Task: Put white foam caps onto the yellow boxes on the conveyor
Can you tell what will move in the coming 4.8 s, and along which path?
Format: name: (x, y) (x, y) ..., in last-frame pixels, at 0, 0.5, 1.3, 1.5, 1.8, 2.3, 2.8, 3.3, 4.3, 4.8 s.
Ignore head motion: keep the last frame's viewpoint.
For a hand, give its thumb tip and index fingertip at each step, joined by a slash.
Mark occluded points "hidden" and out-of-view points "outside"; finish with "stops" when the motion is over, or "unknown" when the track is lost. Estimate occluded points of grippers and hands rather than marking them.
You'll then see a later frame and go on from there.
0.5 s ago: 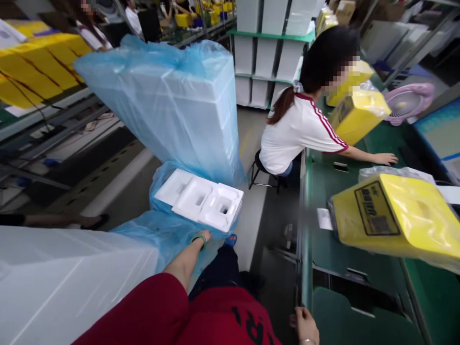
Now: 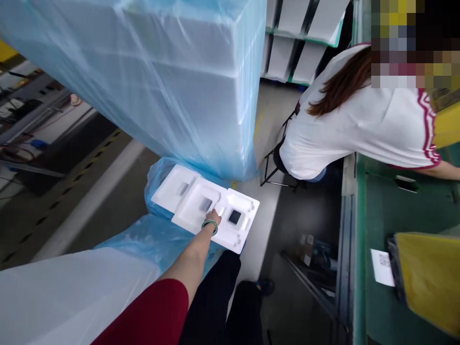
white foam cap with window: (236, 219) (237, 217) outside outside outside outside outside outside outside outside
white foam tray with window: (200, 205) (198, 207) (323, 257) (339, 272) (417, 325) (390, 304) (371, 289) (372, 287) hidden hidden
left hand: (220, 217)/(215, 212) (220, 211)/(214, 205) (366, 276)/(347, 266) (394, 295)/(367, 280) outside/(441, 310) unknown

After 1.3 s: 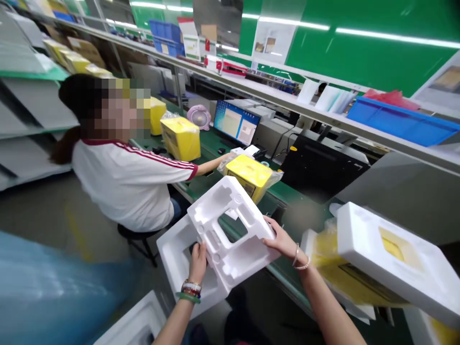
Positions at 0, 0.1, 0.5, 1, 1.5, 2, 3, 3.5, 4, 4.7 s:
white foam cap with window: (231, 230) (241, 222) (254, 189) (251, 167) (251, 166) (251, 167) (250, 169) (250, 168) (248, 169) (253, 168)
white foam tray with window: (188, 264) (200, 258) (234, 231) (233, 233) (232, 236) (232, 234) hidden hidden (226, 238) (226, 237)
left hand: (204, 243)/(205, 247) (215, 235)/(215, 240) (235, 210)/(236, 215) unknown
right hand: (264, 242)/(262, 219) (272, 229)/(268, 209) (280, 185)/(274, 177) (275, 165)/(271, 160) (268, 162)/(267, 155) (249, 169)/(247, 167) (246, 172)/(245, 168) (246, 171)/(246, 167) (248, 173)/(245, 168) (252, 172)/(252, 164)

